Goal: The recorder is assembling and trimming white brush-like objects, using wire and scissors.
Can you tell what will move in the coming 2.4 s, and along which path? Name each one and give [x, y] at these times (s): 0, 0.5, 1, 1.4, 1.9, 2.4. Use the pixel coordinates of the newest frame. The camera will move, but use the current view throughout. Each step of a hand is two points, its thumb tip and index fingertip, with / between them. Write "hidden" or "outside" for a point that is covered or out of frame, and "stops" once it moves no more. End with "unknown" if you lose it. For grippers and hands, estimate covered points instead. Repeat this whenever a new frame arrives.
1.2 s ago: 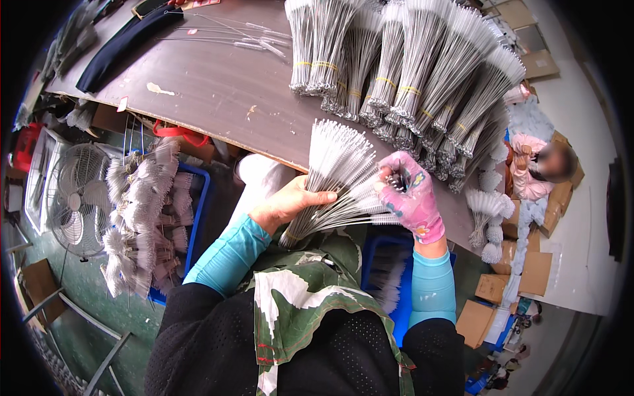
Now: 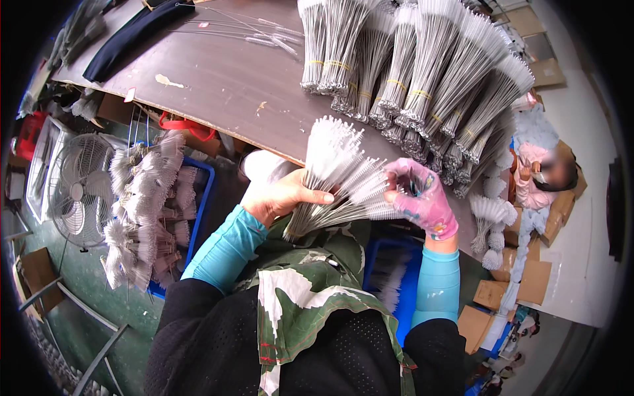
fanned bundle of white wire brushes: [335, 182] [350, 187] [353, 193] [352, 200] [368, 225] [374, 223]
left hand: [333, 202]/[343, 184] [350, 202]/[354, 184] [348, 208]/[353, 194] [345, 215]/[352, 199] [357, 235]/[366, 218] [362, 232]/[369, 222]
right hand: [389, 197]/[386, 169] [393, 191]/[399, 159] [410, 166]/[399, 161] [380, 164]/[379, 150] [402, 230]/[404, 209] [411, 230]/[418, 214]

